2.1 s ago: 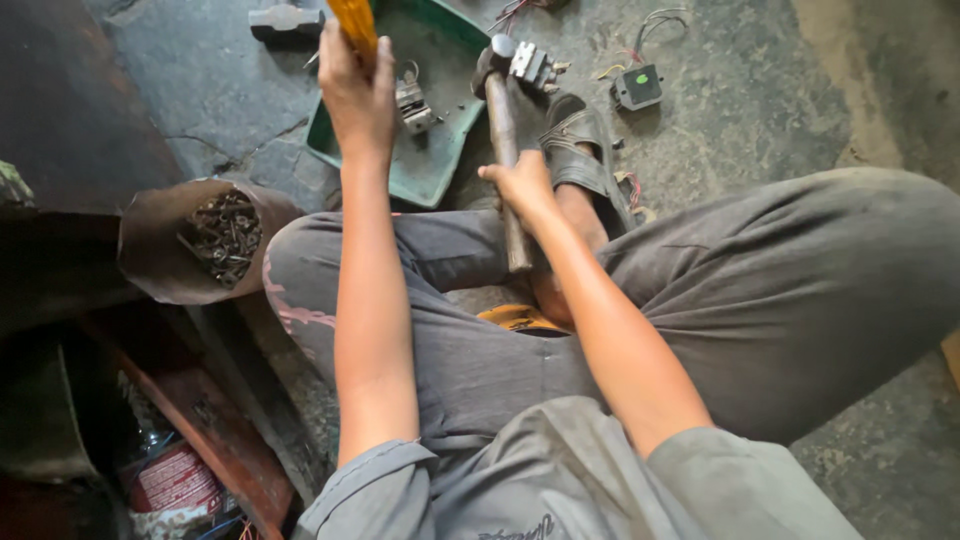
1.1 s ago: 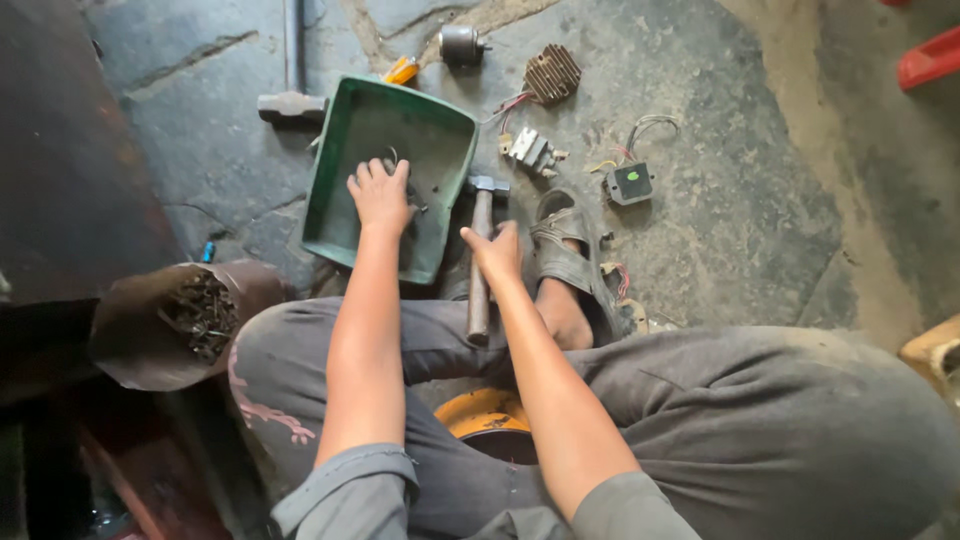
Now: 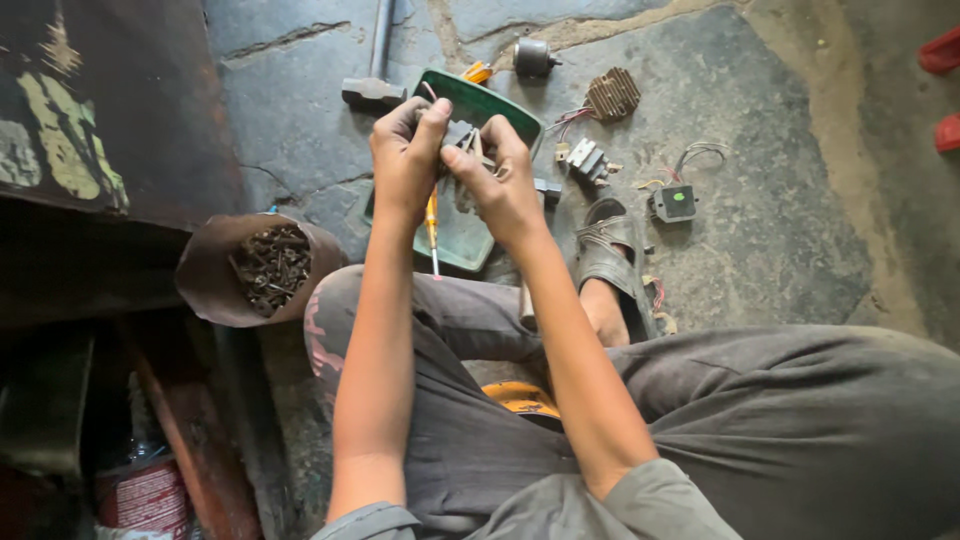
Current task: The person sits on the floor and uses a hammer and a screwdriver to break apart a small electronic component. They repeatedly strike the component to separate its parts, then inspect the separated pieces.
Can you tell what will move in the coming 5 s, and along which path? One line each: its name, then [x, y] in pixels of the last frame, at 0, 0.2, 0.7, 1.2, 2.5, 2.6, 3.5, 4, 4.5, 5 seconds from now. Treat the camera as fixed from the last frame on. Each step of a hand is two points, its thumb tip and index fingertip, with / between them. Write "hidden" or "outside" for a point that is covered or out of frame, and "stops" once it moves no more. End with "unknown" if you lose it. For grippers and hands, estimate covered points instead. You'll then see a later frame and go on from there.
metal solenoid relay with dark cap and short wires: [459, 143] [463, 148] [441, 140] [410, 139] [282, 234] [282, 246] [313, 275] [350, 326] [362, 309] [475, 242]
left hand: [440, 103]/[441, 136] [445, 102]/[445, 133] [412, 100]/[428, 113] [362, 109]/[386, 89] [100, 317]/[199, 202] [75, 365]/[153, 216] [104, 461]/[231, 215] [274, 412]/[292, 293] [243, 311]/[253, 269] [564, 338]/[432, 201]
right hand: [446, 149]/[474, 154] [460, 150]/[485, 161] [450, 168]/[473, 141] [424, 184]/[432, 132] [356, 282]/[342, 198] [359, 287]/[341, 202] [413, 303]/[404, 211] [441, 273]/[444, 239] [467, 331]/[460, 244] [539, 164]/[522, 207]

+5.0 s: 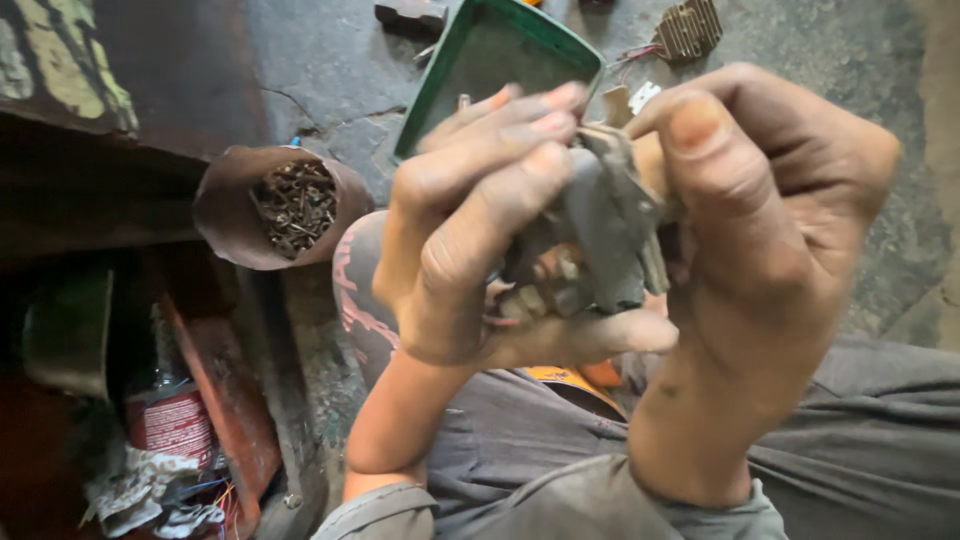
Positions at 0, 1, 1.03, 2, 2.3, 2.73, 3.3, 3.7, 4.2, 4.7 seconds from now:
small hammer with wooden handle: hidden [581, 203] [576, 205] [569, 205] [563, 203] [560, 198] [566, 199] [567, 198] [571, 201] [595, 153]
long screwdriver with orange handle: [471, 152] [471, 152] [471, 152] [506, 162] [514, 146] [621, 98] [626, 108] [639, 116] [638, 123] [607, 147]
metal solenoid relay with dark cap and short wires: [593, 225] [531, 99] [528, 104] [512, 142] stops
left hand: [668, 346]/[525, 159] [551, 119]/[514, 71] [549, 129]/[514, 79] [479, 135]/[445, 116] [470, 109]/[438, 102] [493, 57]/[465, 24] [507, 75]/[490, 47] [517, 79]/[499, 43] [523, 82]/[504, 51] [525, 78]/[502, 35]
right hand: [684, 115]/[627, 170] [565, 104]/[553, 126] [560, 110]/[549, 132] [554, 188]/[549, 196] [548, 184]/[544, 193] [544, 175]/[541, 186] [548, 177]/[546, 189] [549, 177]/[551, 190] [553, 176]/[551, 191] [565, 154]/[566, 162]

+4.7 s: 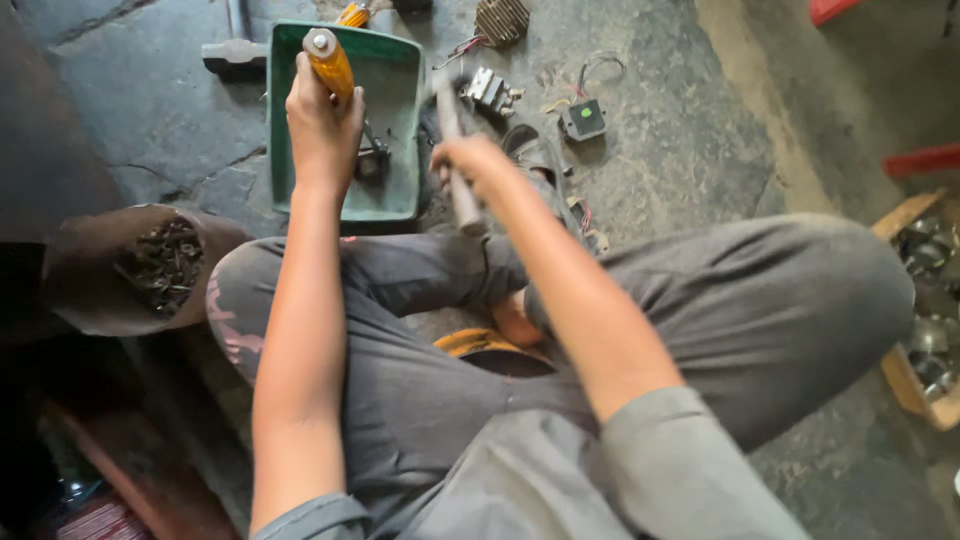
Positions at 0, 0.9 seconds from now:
small hammer with wooden handle: [454, 143] [421, 72]
long screwdriver with orange handle: [343, 93] [365, 88]
left hand: [357, 89]/[320, 55] [373, 87]/[361, 71]
right hand: [425, 150]/[430, 157] [448, 155]/[465, 113]

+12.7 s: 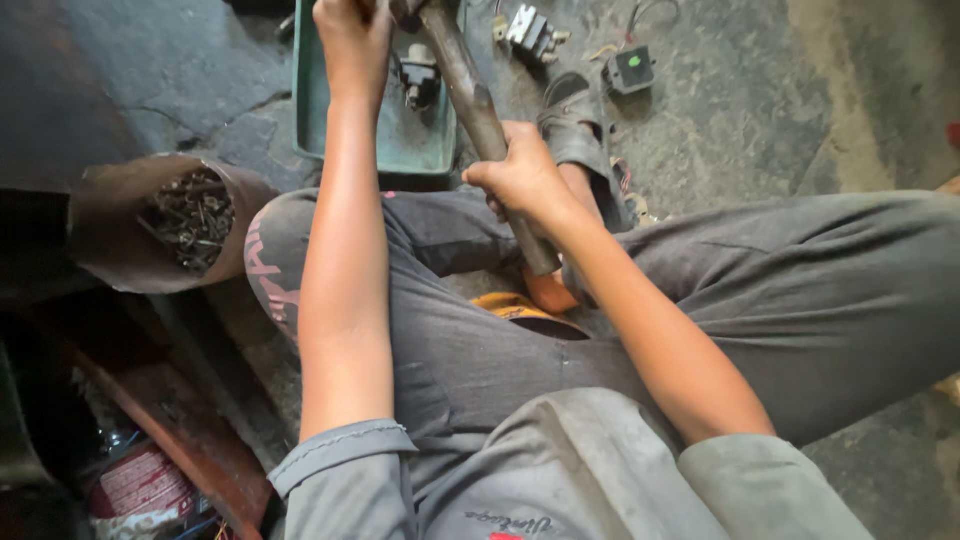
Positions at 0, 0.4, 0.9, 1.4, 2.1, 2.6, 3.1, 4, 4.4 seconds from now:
small hammer with wooden handle: [477, 112] [498, 101] [493, 107] [509, 109] [486, 122] outside [548, 96] [531, 256] [662, 253]
long screwdriver with orange handle: hidden outside [366, 16] [375, 16] outside outside outside outside hidden
right hand: [464, 172]/[474, 154] [475, 158]/[488, 147] [473, 160]/[486, 149] [484, 160]/[498, 149] [482, 184]/[488, 165] outside [514, 189]/[536, 193] [525, 307]/[518, 294] [637, 361]/[630, 320]

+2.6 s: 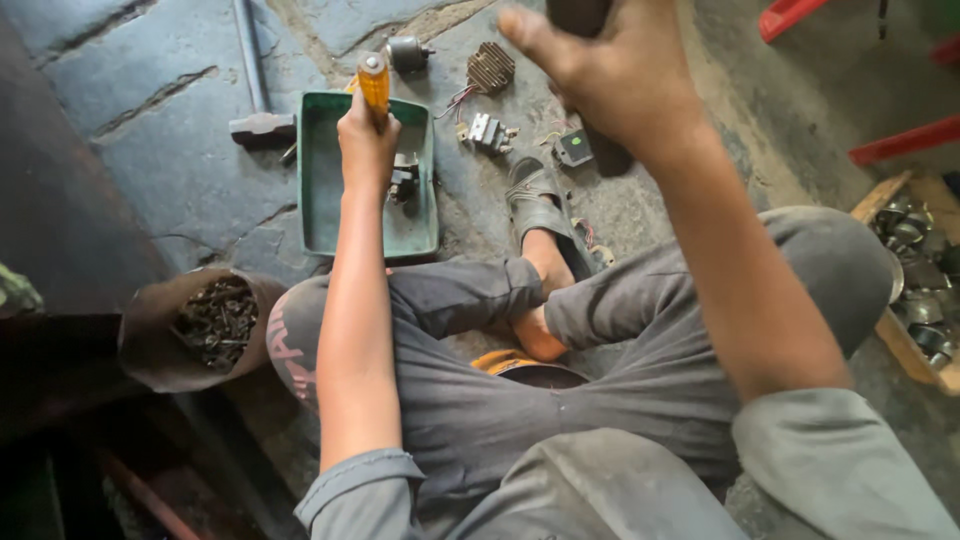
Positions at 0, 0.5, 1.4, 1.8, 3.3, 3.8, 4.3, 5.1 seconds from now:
small hammer with wooden handle: [578, 23] [505, 184] [512, 313] [608, 293] hidden hidden hidden [691, 146]
long screwdriver with orange handle: [378, 112] [346, 120] [263, 90] [463, 31] [345, 199] [310, 216] [298, 195] [258, 387]
metal solenoid relay with dark cap and short wires: [402, 180] [402, 180] [402, 180] [402, 180] [348, 160] [339, 168] [347, 173] [414, 157]
left hand: [391, 110]/[373, 75] [362, 117]/[346, 105] [295, 67]/[264, 57] [528, 64]/outside [379, 180]/[371, 169] [340, 190]/[336, 169] [339, 171]/[307, 135] [311, 378]/[292, 355]
right hand: [519, 64]/[544, 53] [489, 260]/[509, 260] [513, 357]/[506, 348] [609, 384]/[597, 352] unknown

